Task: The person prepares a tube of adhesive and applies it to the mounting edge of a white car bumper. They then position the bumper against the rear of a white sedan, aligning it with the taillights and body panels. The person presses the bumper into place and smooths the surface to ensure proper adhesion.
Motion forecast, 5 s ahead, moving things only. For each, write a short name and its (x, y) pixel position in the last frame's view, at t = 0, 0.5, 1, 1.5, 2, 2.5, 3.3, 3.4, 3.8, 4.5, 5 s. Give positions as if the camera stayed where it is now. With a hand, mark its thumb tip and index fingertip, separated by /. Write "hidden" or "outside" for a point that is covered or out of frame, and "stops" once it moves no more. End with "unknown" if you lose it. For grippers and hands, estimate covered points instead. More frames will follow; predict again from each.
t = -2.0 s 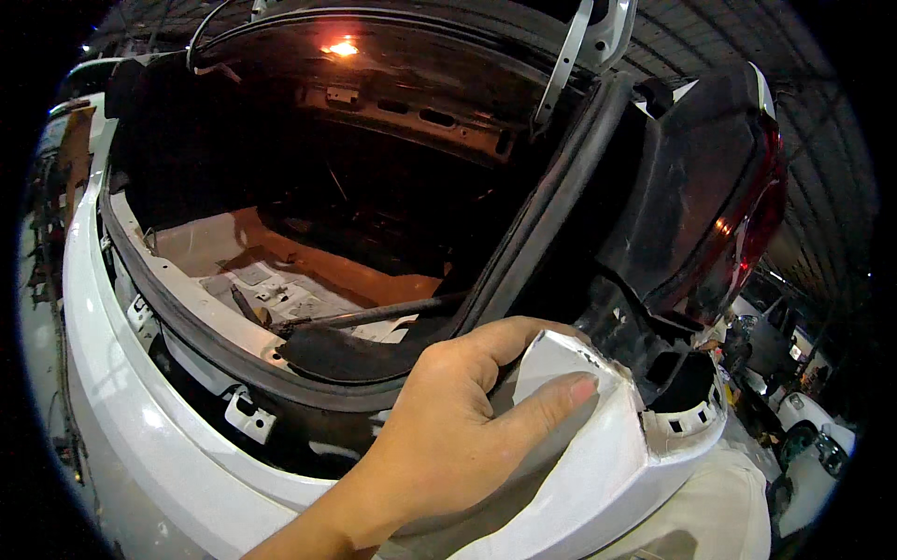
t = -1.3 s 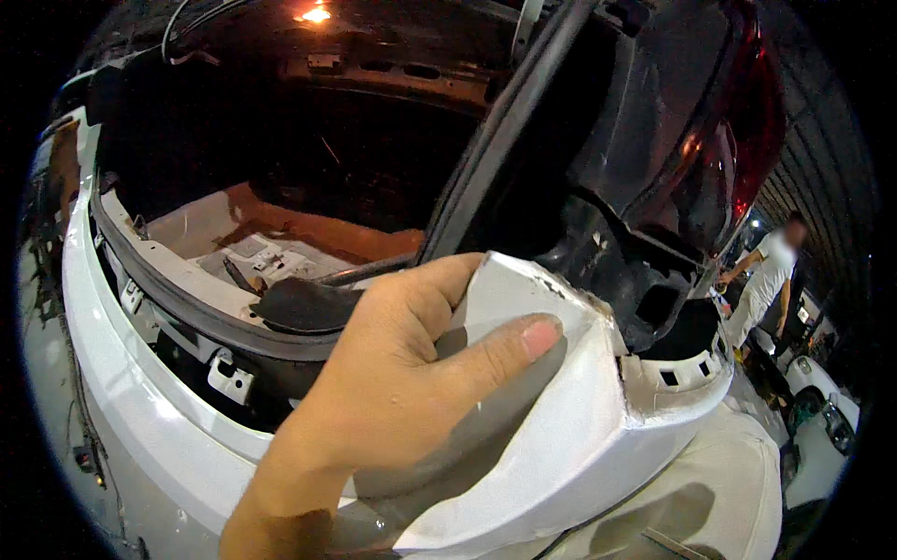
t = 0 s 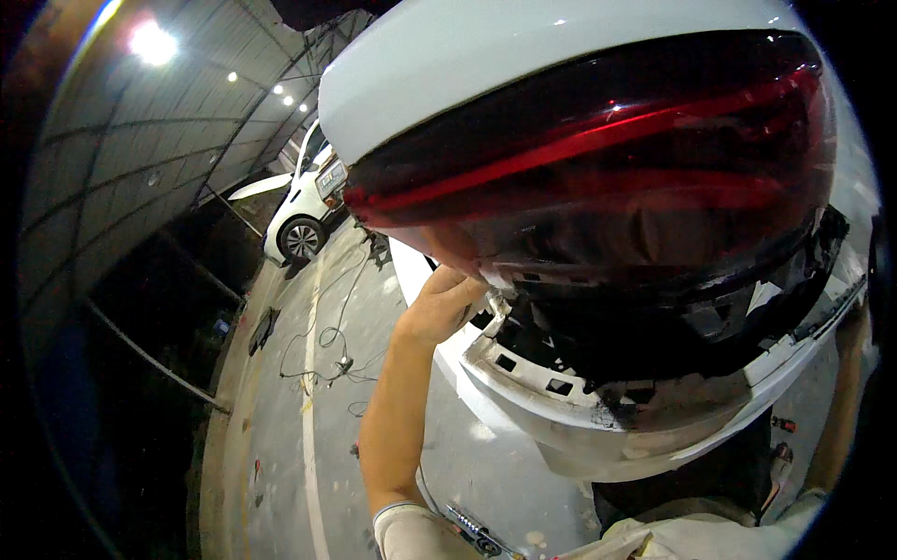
white car bumper: (589, 441) (600, 432) (598, 435) (600, 437) (600, 448) (620, 454) (607, 434) (608, 434) (632, 420) (631, 420) (647, 402)
left hand: (482, 269)/(498, 267) (508, 284)/(517, 258) (467, 254)/(477, 245) (482, 266)/(495, 253) (483, 294)/(490, 266) (490, 290)/(502, 261) (480, 282)/(484, 250) (482, 284)/(485, 254) (506, 269)/(506, 254) (500, 293)/(497, 286) (496, 273)/(502, 248)
right hand: (865, 296)/(852, 283) (867, 289)/(853, 277) (867, 289)/(852, 280) (868, 290)/(853, 281) (865, 284)/(854, 278) (867, 283)/(857, 278) (858, 283)/(844, 272) (859, 281)/(845, 272) (862, 282)/(849, 273) (874, 296)/(859, 286) (870, 278)/(856, 267)

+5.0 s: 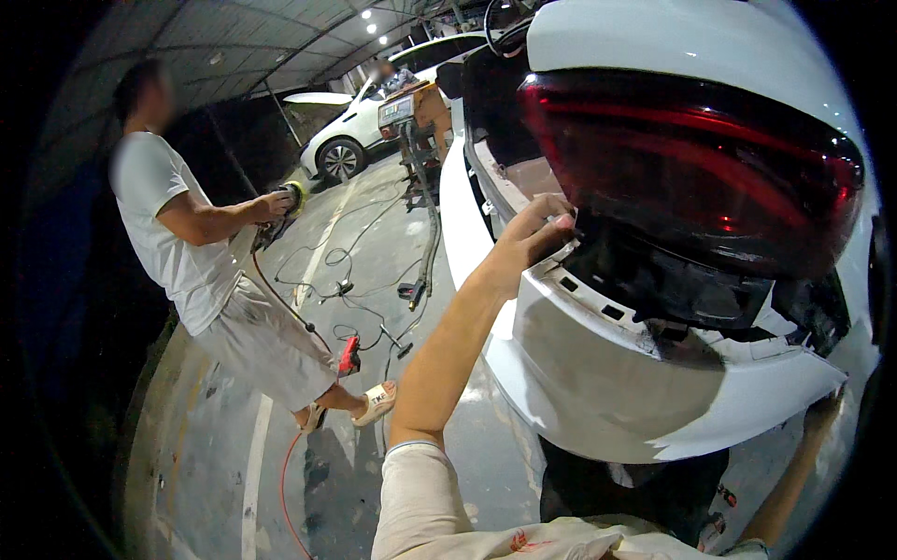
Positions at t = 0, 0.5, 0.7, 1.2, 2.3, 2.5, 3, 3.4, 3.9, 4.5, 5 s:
white car bumper: (624, 392) (615, 386) (628, 391) (644, 378) (646, 385) (648, 381) (636, 383) (661, 360) (623, 392) (678, 427) (726, 433)
left hand: (565, 220)/(571, 207) (551, 225)/(558, 217) (549, 220)/(562, 208) (564, 226)/(555, 208) (512, 307)/(503, 271) (514, 302)/(493, 275) (555, 301)/(540, 282) (401, 312)/(406, 304) (467, 349)/(483, 337) (534, 470)/(496, 445) (748, 414)/(750, 388)
right hand: (839, 387)/(829, 373) (839, 381)/(829, 368) (844, 372)/(837, 359) (850, 357)/(842, 347) (837, 371)/(825, 359) (840, 373)/(826, 360) (842, 356)/(825, 350) (854, 355)/(840, 345) (854, 351)/(837, 343) (830, 390)/(818, 382) (808, 389)/(807, 372)

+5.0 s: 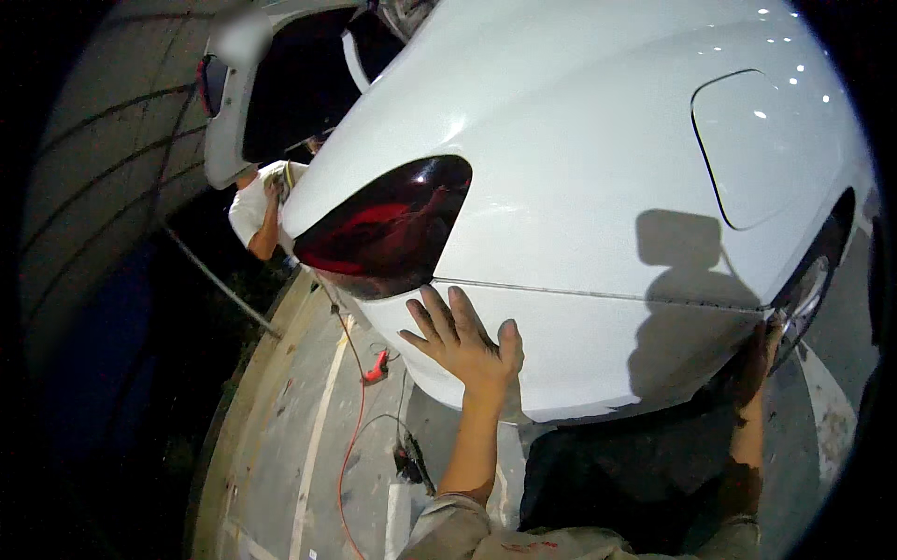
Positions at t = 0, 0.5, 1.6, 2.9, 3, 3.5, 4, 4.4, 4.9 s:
white car bumper: (540, 350) (525, 368) (542, 347) (504, 346) (491, 345) (490, 346) (507, 351) (541, 333) (541, 333)
left hand: (506, 319)/(450, 286) (478, 320)/(403, 294) (461, 313)/(401, 281) (665, 352)/(674, 317) (662, 352)/(668, 318) (670, 357)/(679, 321) (677, 363)/(679, 353) (538, 333)/(501, 304) (533, 324)/(463, 294)
right hand: (760, 320)/(768, 301) (721, 329)/(729, 308) (722, 327)/(710, 337) (718, 322)/(732, 330) (766, 328)/(778, 336) (745, 270)/(789, 270) (784, 277)/(803, 279) (661, 381)/(685, 386) (565, 403)/(565, 396)

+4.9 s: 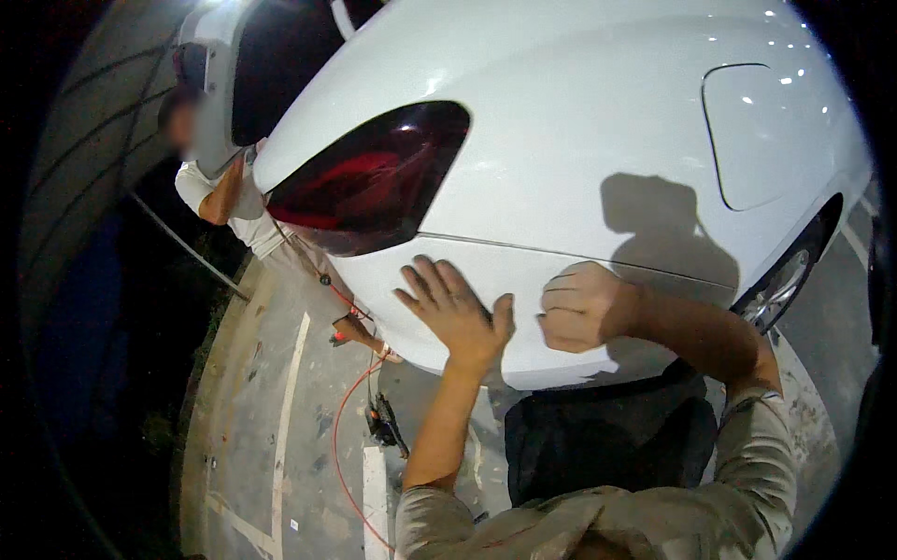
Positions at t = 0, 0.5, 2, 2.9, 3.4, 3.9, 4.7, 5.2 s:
left hand: (509, 292)/(436, 259) (453, 295)/(407, 265) (555, 271)/(519, 227) (623, 340)/(619, 334) (525, 315)/(517, 311) (523, 311)/(514, 311) (605, 297)/(585, 247) (662, 311)/(670, 282)
right hand: (541, 376)/(541, 369) (443, 464)/(422, 440) (588, 275)/(606, 283) (702, 270)/(744, 271) (657, 259)/(714, 237) (667, 264)/(709, 242) (740, 309)/(728, 300) (639, 313)/(638, 298)

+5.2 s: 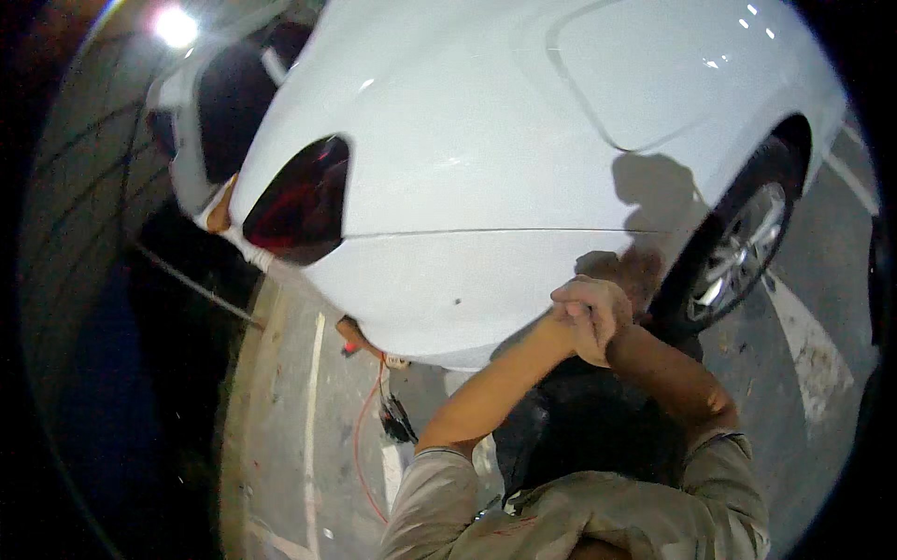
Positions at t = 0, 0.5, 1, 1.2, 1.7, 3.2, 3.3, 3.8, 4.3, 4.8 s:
left hand: (605, 299)/(608, 266) (411, 355)/(427, 367) (391, 316)/(375, 322) (366, 261)/(289, 286) (367, 257)/(277, 268) (359, 363)/(402, 294) (359, 369)/(387, 318) (377, 290)/(393, 309) (403, 299)/(421, 316) (397, 279)/(417, 302)
right hand: (557, 316)/(554, 300) (544, 254)/(542, 250) (417, 339)/(416, 322) (398, 467)/(399, 450) (373, 403)/(373, 394) (417, 439)/(387, 377) (397, 386)/(378, 358) (397, 289)/(395, 313) (426, 305)/(426, 314) (437, 300)/(442, 310)

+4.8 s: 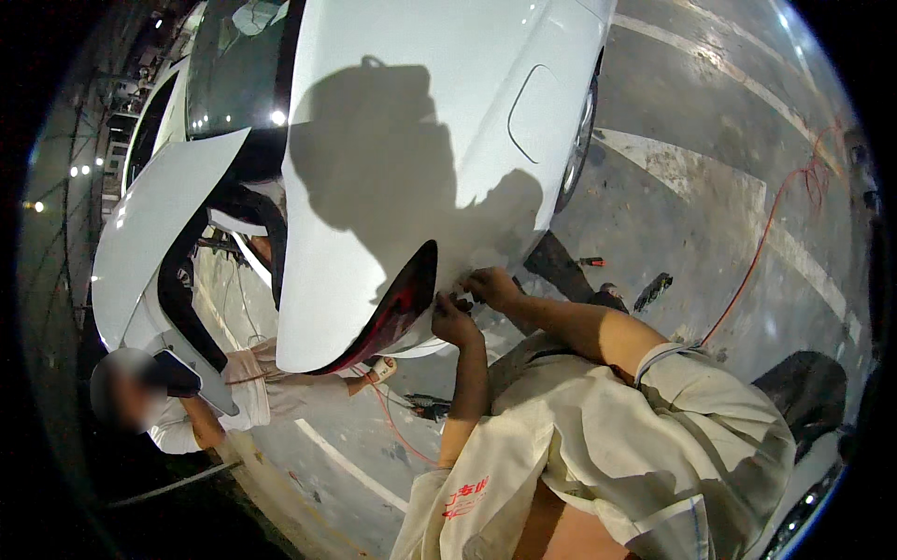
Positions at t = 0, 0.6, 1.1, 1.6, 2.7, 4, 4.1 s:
left hand: (440, 290)/(456, 294) (441, 283)/(446, 292) (444, 290)/(447, 300) (477, 263)/(475, 277) (467, 269)/(459, 285) (472, 250)/(471, 269) (473, 249)/(471, 268)
right hand: (464, 285)/(466, 289) (449, 284)/(445, 284) (460, 285)/(458, 282) (480, 271)/(476, 267) (498, 277)/(500, 260) (531, 230)/(529, 208) (530, 232)/(528, 208)

